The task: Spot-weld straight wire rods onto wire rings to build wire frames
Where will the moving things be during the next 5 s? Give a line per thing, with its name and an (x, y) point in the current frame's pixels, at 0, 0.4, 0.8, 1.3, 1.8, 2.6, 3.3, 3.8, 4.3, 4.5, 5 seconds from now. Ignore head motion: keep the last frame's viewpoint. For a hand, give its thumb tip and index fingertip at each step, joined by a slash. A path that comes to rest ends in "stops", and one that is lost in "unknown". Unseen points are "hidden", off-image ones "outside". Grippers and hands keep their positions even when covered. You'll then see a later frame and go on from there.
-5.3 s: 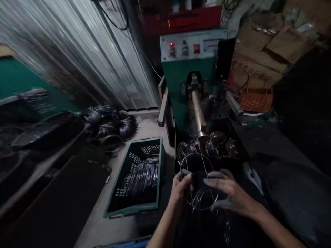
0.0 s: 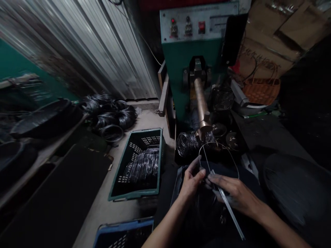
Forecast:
wire ring: (218, 165) (218, 161) (216, 156) (203, 127) (201, 141) (200, 176) (199, 173) (199, 169) (197, 165) (197, 165) (189, 132)
bunch of straight wire rods: (225, 200) (226, 196) (226, 191) (221, 152) (224, 172) (243, 207) (230, 202) (231, 199) (231, 193) (229, 192) (222, 129)
left hand: (205, 170)/(200, 156) (204, 166)/(198, 152) (203, 160)/(197, 148) (196, 130)/(192, 123) (195, 136)/(193, 134) (195, 167)/(190, 168) (192, 161)/(190, 164) (191, 158)/(188, 161) (190, 155)/(188, 159) (189, 154)/(187, 156) (185, 126)/(181, 129)
right hand: (219, 192)/(207, 178) (220, 187)/(208, 174) (216, 181)/(206, 169) (210, 142)/(208, 142) (212, 157)/(207, 155) (225, 202)/(218, 188) (218, 190)/(206, 182) (218, 184)/(207, 179) (214, 184)/(205, 175) (214, 180)/(205, 172) (205, 132)/(205, 136)

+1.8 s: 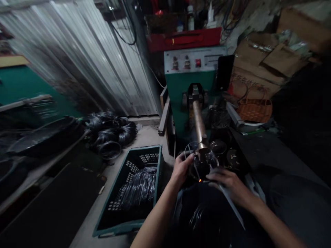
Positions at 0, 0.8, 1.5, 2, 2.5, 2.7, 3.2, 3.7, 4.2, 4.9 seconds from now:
wire ring: (201, 161) (201, 203) (200, 199) (200, 194) (198, 190) (197, 189) (189, 151) (188, 148) (185, 159) hidden
bunch of straight wire rods: (228, 198) (252, 247) (238, 239) (238, 234) (237, 226) (235, 225) (221, 147) (219, 153) (201, 189) (249, 186)
left hand: (194, 155)/(193, 152) (195, 191)/(190, 192) (192, 184)/(190, 188) (191, 181)/(188, 184) (189, 177)/(187, 181) (189, 176)/(186, 178) (184, 145)/(180, 148) (182, 144)/(179, 146) (178, 153)/(176, 156) (175, 166)/(172, 163)
right hand: (213, 180)/(207, 177) (231, 238)/(222, 219) (222, 221)/(208, 211) (221, 213)/(209, 207) (217, 213)/(207, 201) (217, 209)/(206, 198) (204, 151)/(205, 155) (204, 155)/(204, 161) (196, 190)/(197, 186) (239, 193)/(240, 197)

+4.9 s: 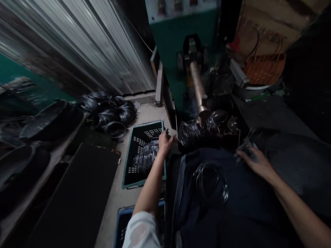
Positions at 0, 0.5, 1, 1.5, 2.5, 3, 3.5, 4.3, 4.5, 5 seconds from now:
wire ring: hidden hidden (210, 181) (219, 165) (219, 153) (220, 145) (212, 131) (204, 114) (202, 133) (201, 160)
bunch of straight wire rods: (246, 146) (246, 163) (254, 158) (230, 198) (228, 186) (231, 177) (228, 166) (222, 147) (233, 168) (247, 162)
left hand: (178, 136)/(175, 134) (201, 182)/(201, 182) (205, 194)/(206, 183) (204, 161)/(202, 153) (205, 155)/(202, 144) (206, 147)/(201, 137) (201, 133)/(197, 126) (195, 116)/(192, 112) (196, 127)/(194, 128) (197, 153)/(194, 156)
right hand: (236, 152)/(237, 155) (241, 167)/(241, 169) (246, 167)/(246, 166) (218, 190)/(209, 174) (218, 176)/(208, 165) (219, 167)/(209, 157) (215, 151)/(211, 147) (208, 132)/(206, 133) (217, 147)/(210, 146) (234, 166)/(236, 165)

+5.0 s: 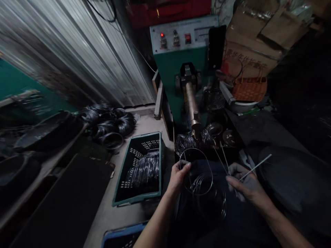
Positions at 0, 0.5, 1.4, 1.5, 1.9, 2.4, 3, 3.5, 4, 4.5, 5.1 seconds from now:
wire ring: (196, 172) (199, 173) (195, 163) (195, 163) (190, 141) (185, 132) (204, 176) hidden hidden hidden hidden
wire ring: hidden hidden hidden hidden hidden hidden hidden hidden hidden (215, 179) (219, 169)
bunch of straight wire rods: (239, 172) (230, 205) (229, 187) (229, 187) (219, 138) (215, 124) (263, 160) (271, 179) (263, 180) (233, 210) (224, 200)
left hand: (192, 164)/(189, 167) (193, 163)/(191, 168) (189, 154)/(187, 158) (189, 154)/(188, 158) (185, 136)/(182, 139) (181, 126)/(180, 129) (195, 165)/(194, 169) (215, 152)/(209, 148) (198, 197)/(197, 200) (204, 183)/(203, 172) (206, 173)/(205, 167)
right hand: (226, 177)/(229, 176) (214, 192)/(205, 181) (211, 178)/(202, 169) (211, 179)/(202, 170) (206, 142)/(205, 139) (198, 128)/(199, 133) (244, 157)/(242, 157) (253, 175)/(251, 171) (246, 172)/(244, 168) (222, 204)/(216, 186) (218, 193)/(207, 180)

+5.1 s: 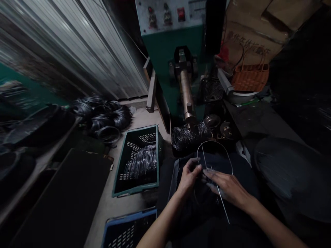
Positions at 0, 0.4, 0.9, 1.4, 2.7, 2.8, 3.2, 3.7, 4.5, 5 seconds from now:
wire ring: (215, 162) (214, 158) (210, 151) (208, 149) (192, 120) (192, 120) (193, 124) (192, 153) (191, 159) (190, 156)
bunch of straight wire rods: (219, 191) (220, 188) (218, 181) (216, 178) (208, 142) (208, 142) (214, 149) (214, 152) (200, 155) (199, 153)
left hand: (201, 166)/(201, 160) (201, 162)/(200, 157) (197, 157)/(196, 152) (195, 153)/(193, 148) (190, 120)/(188, 125) (190, 120)/(187, 125) (188, 122)/(186, 124) (186, 148)/(183, 150) (186, 154)/(182, 158) (184, 150)/(181, 154)
right hand: (213, 185)/(202, 172) (214, 183)/(202, 169) (212, 176)/(198, 164) (209, 171)/(198, 157) (200, 134)/(200, 135) (200, 133)/(200, 134) (201, 138)/(198, 138) (220, 158)/(221, 149) (209, 174)/(199, 164) (207, 170)/(197, 161)

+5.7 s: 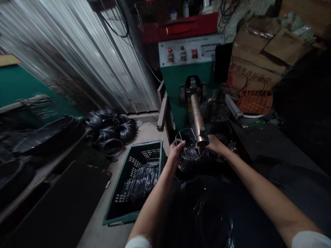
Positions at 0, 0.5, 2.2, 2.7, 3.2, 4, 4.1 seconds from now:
wire ring: hidden hidden hidden hidden (212, 198) (217, 184) (219, 184)
bunch of straight wire rods: hidden hidden (297, 204) (284, 203) (260, 188) (232, 235) (233, 235)
right hand: (198, 144)/(203, 147) (199, 145)/(203, 149) (298, 214)/(299, 210) (286, 212)/(286, 209) (260, 199)/(256, 199) (219, 216)/(206, 202) (219, 217)/(206, 203)

